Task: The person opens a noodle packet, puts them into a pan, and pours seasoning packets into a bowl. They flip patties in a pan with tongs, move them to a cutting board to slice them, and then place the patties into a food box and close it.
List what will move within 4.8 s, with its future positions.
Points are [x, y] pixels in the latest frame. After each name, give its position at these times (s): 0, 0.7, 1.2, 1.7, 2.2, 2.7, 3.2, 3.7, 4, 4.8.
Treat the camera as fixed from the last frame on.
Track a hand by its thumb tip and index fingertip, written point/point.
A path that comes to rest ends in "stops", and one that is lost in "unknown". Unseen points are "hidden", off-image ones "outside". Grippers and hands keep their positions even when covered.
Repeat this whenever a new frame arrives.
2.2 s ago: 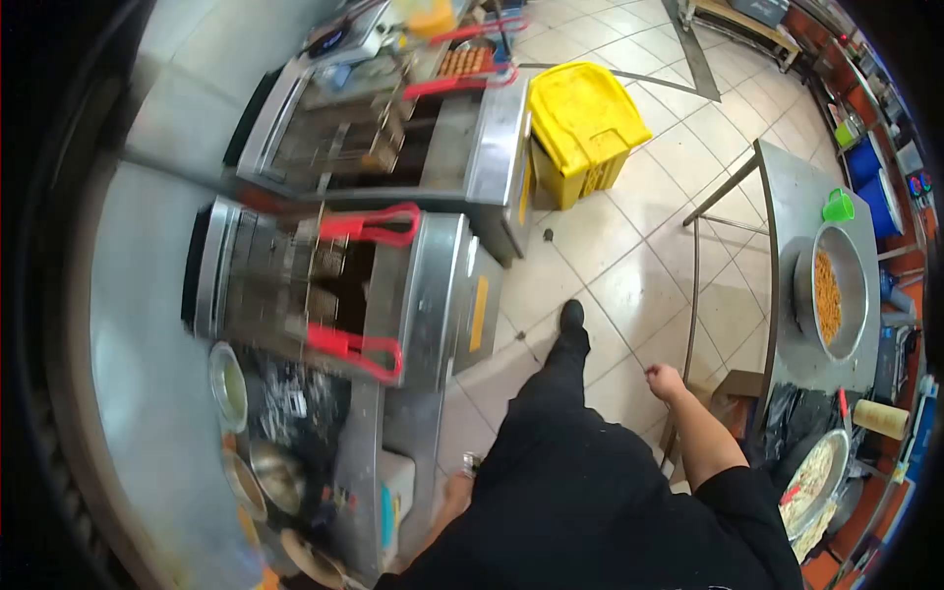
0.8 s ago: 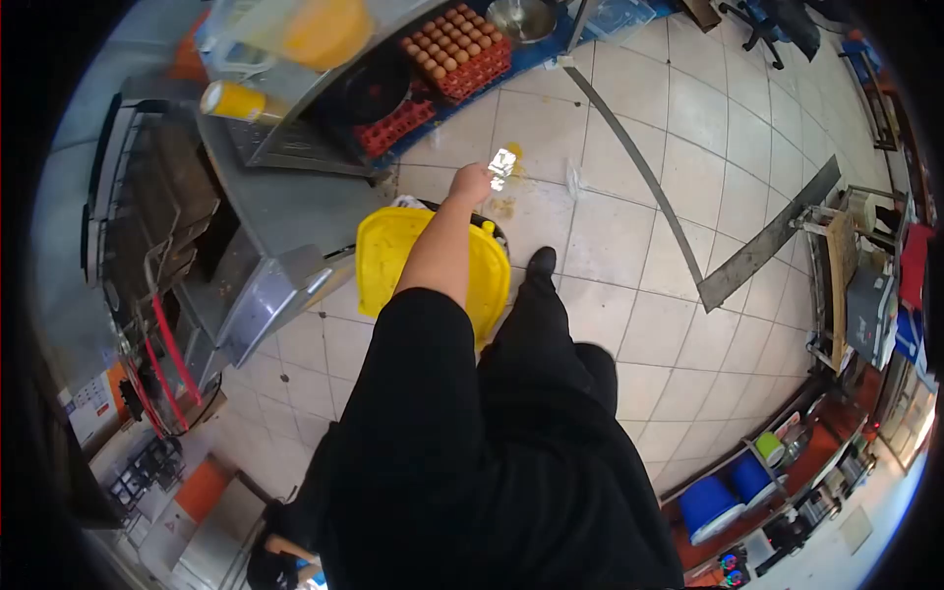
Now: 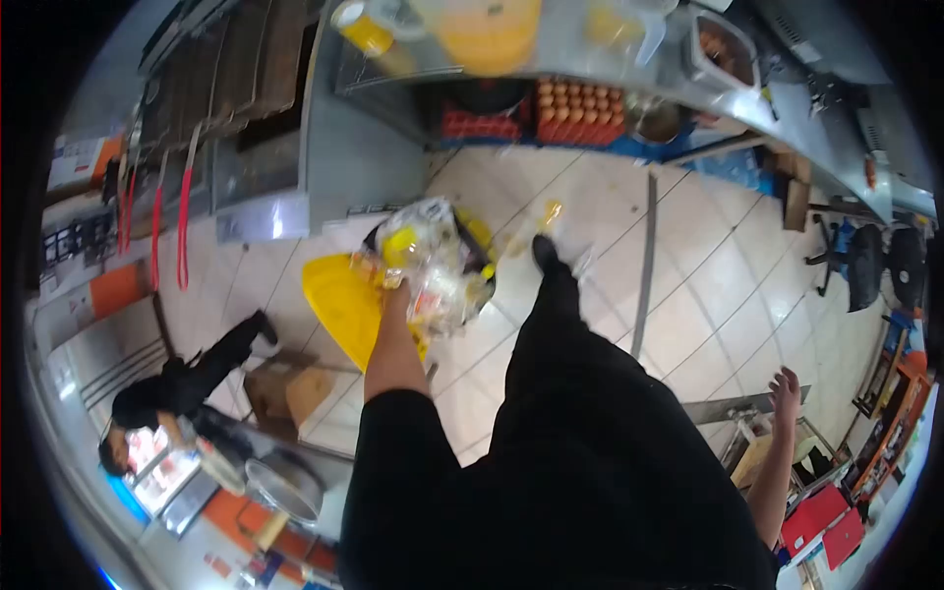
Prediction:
red-handled metal tongs: [767, 100] [767, 100] outside outside outside hidden outside hidden outside outside
large plastic jug of beaten egg: [479, 29] [479, 29] [479, 29] [479, 29] [479, 29] [479, 29] outside outside outside outside
left hand: [399, 281]/[389, 279] [509, 280]/[519, 280] [562, 319]/[566, 323] [548, 252]/[548, 252] [541, 263]/[540, 262] [415, 91]/[421, 97] outside/[394, 12] [470, 16]/[502, 32] [445, 6]/[471, 17] outside
right hand: [778, 377]/[777, 369] outside outside unknown

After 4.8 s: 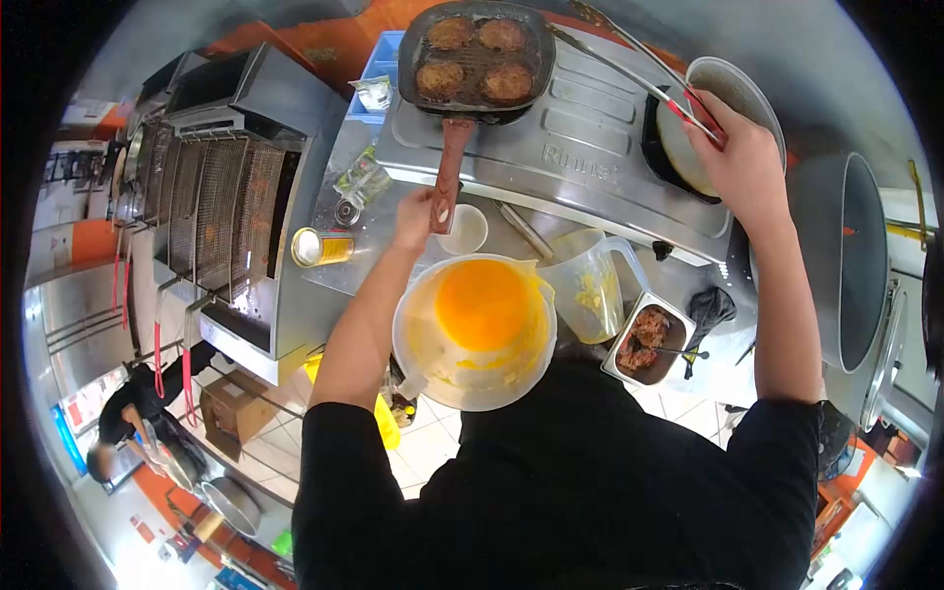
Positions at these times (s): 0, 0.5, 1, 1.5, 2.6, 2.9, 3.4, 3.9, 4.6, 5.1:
red-handled metal tongs: [646, 69] [673, 99] [743, 210] [773, 319] [733, 314] [740, 313] [749, 324] [750, 335] [753, 343] [763, 335]
small plastic measuring jug: [590, 288] [590, 288] [590, 288] [590, 288] [590, 288] [590, 288] [581, 297] [615, 297] stops
metal whisk: [528, 235] [528, 235] [528, 235] [528, 235] [497, 227] [499, 232] [541, 242] [611, 305] [629, 269] [630, 250]
left hand: [446, 191]/[448, 195] [378, 232]/[370, 223] [392, 391]/[399, 390] [618, 302]/[611, 277] [496, 216]/[496, 222] [502, 221]/[502, 226] [547, 217]/[519, 214] [616, 267]/[598, 250] [656, 243]/[633, 219] [559, 421]/[568, 401]
right hand: [694, 124]/[699, 95] [718, 163]/[726, 131] [764, 297]/[777, 270] [778, 380]/[789, 351] [754, 361]/[748, 345] [757, 362]/[750, 346] [763, 369]/[757, 351] [761, 380]/[757, 360] [762, 390]/[760, 369] [775, 385]/[775, 357]

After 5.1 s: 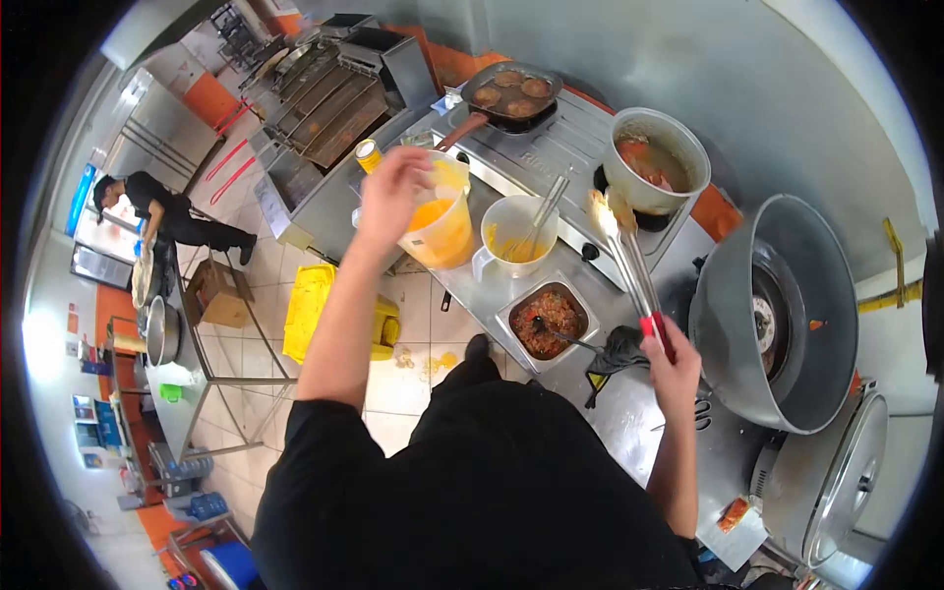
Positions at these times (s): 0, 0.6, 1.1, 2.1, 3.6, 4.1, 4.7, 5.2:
red-handled metal tongs: [630, 265] [503, 98] [486, 90] [498, 75] [520, 80] [499, 91] [494, 94] [503, 81]
browned meat patty: [521, 108] [521, 108] [521, 108] [521, 108] [521, 108] [495, 100] [482, 86] [489, 70]
browned meat patty: [487, 96] [487, 96] [481, 84] [493, 97] [493, 97] [473, 89] [468, 79] [482, 65]
left hand: [416, 176]/[424, 157] [333, 265]/[336, 262] [341, 248]/[346, 242] stops
right hand: [650, 338]/[655, 316] [544, 113]/[538, 98] [511, 106]/[512, 93] [525, 86]/[526, 76] [539, 96]/[541, 79] [516, 97]/[524, 88] [514, 111]/[515, 96] [524, 102]/[528, 91]

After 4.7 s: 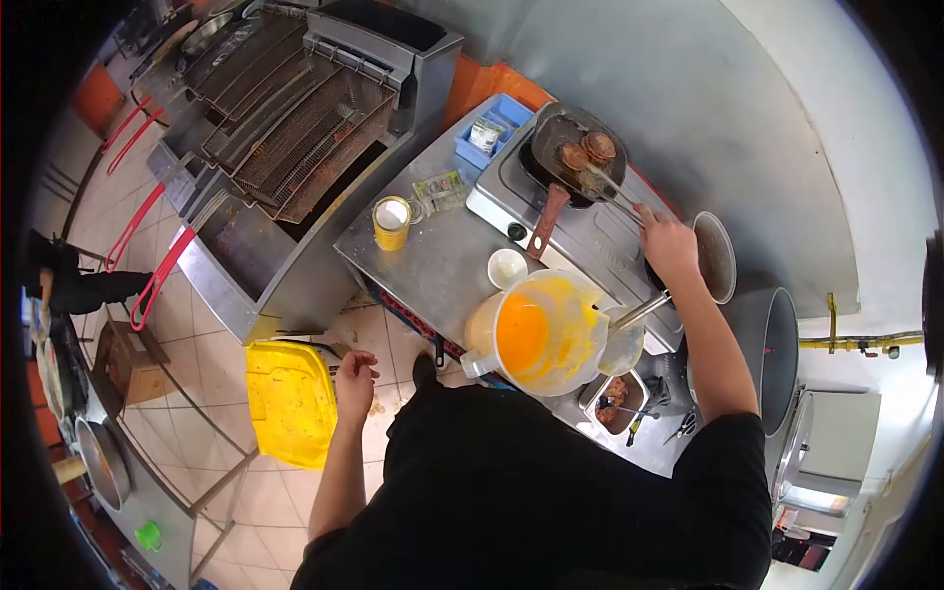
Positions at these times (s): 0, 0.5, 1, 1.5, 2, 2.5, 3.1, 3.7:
red-handled metal tongs: [614, 192] [624, 176] [633, 166] [631, 180] [622, 168] [621, 170] [605, 151] [604, 152]
browned meat patty: [599, 150] [599, 150] [599, 150] [599, 150] [593, 142] [590, 142] [573, 133] [571, 133]
browned meat patty: [599, 145] [599, 145] [599, 145] [599, 145] [594, 138] [591, 138] [574, 130] [572, 129]
browned meat patty: [575, 158] [597, 145] [600, 142] [600, 142] [596, 133] [593, 133] [576, 123] [572, 123]
browned meat patty: [574, 152] [596, 141] [602, 137] [602, 137] [598, 129] [594, 128] [577, 119] [573, 118]
left hand: [364, 366]/[371, 358] [366, 364]/[372, 355] [369, 357]/[376, 348] [372, 358]/[378, 350] [376, 345]/[383, 336] [550, 212]/[543, 233] [554, 230]/[547, 243] [551, 227]/[543, 241]
right hand: [645, 230]/[645, 209] [654, 220]/[656, 205] [664, 207]/[665, 190] [664, 224]/[667, 198] [652, 215]/[657, 189] [649, 217]/[654, 190] [640, 189]/[637, 165] [636, 182]/[636, 161]

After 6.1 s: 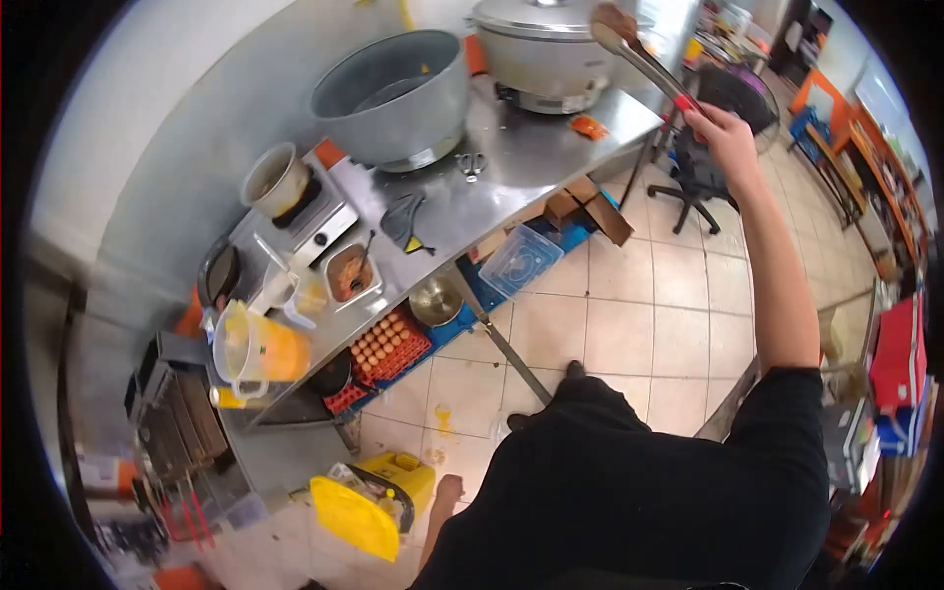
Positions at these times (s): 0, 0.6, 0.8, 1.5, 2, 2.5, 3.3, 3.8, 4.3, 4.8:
red-handled metal tongs: [646, 65] [853, 280] [858, 284] [872, 260] [880, 244] [896, 259] [920, 320] [926, 351] [924, 385] [922, 388]
browned meat patty: [612, 27] [841, 255] [850, 272] [863, 264] [872, 249] [892, 275] [916, 337] [922, 367] [918, 395] [917, 394]
browned meat patty: [614, 24] [843, 254] [851, 271] [864, 265] [873, 250] [893, 276] [917, 338] [923, 368] [919, 395] [917, 394]
browned meat patty: [617, 21] [845, 254] [853, 271] [865, 266] [874, 250] [893, 276] [917, 338] [923, 368] [919, 396] [917, 395]
browned meat patty: [619, 18] [849, 253] [857, 270] [870, 263] [878, 248] [897, 272] [921, 332] [926, 362] [923, 391] [921, 389]
left hand: [459, 487]/[457, 484] [572, 368]/[568, 371] [624, 336]/[622, 334] [782, 192]/[780, 194] [782, 194]/[778, 194] [811, 170]/[806, 167] [860, 228]/[857, 228] [898, 256]/[897, 257] [892, 292]/[890, 289] [898, 295]/[897, 293]
right hand: [689, 113]/[686, 112] [852, 311]/[852, 310] [856, 311]/[857, 312] [869, 267]/[868, 274] [878, 248]/[876, 251] [893, 259]/[891, 260] [919, 317]/[917, 319] [925, 347]/[924, 350] [923, 383]/[923, 388] [922, 387]/[923, 390]

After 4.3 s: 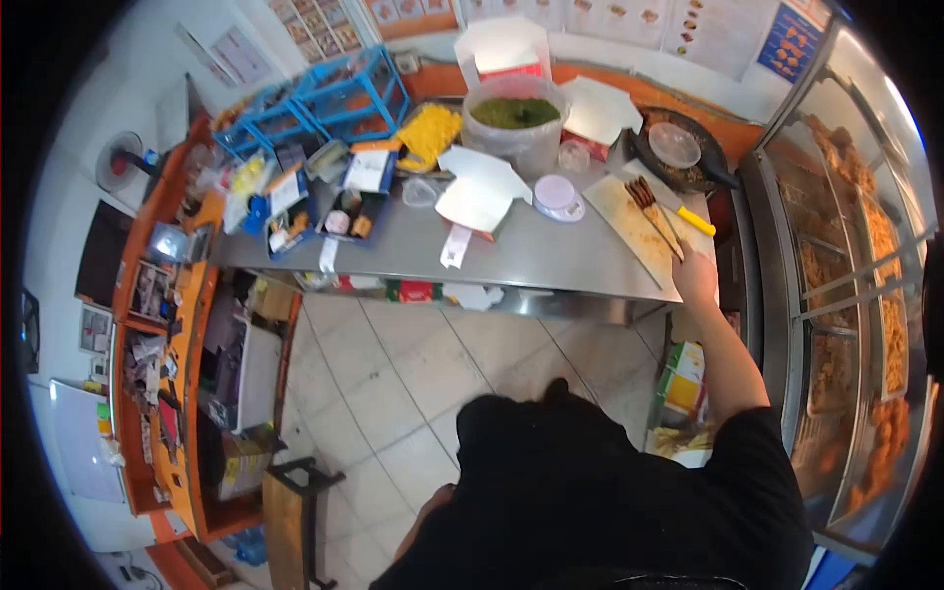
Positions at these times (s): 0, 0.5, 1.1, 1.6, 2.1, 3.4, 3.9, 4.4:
red-handled metal tongs: [659, 224] [641, 205] [656, 238] [632, 242] [628, 230] [635, 213] [692, 221] [698, 221]
browned meat patty: [642, 190] [623, 189] stops
browned meat patty: [642, 187] [617, 183] [621, 183] [621, 183] [621, 183] [637, 173] [691, 187] hidden
left hand: [452, 490]/[449, 492] [398, 411]/[395, 413] [405, 352]/[405, 356] [407, 357]/[408, 359] [404, 377]/[404, 379] [397, 352]/[399, 352] [406, 353]/[406, 353] [479, 349]/[478, 352]
right hand: [678, 261]/[684, 246] [674, 244]/[668, 219] [660, 286]/[677, 273] [627, 280]/[636, 283] [631, 259]/[623, 265] [635, 245]/[630, 249] [692, 246]/[686, 252] [713, 249]/[706, 257]

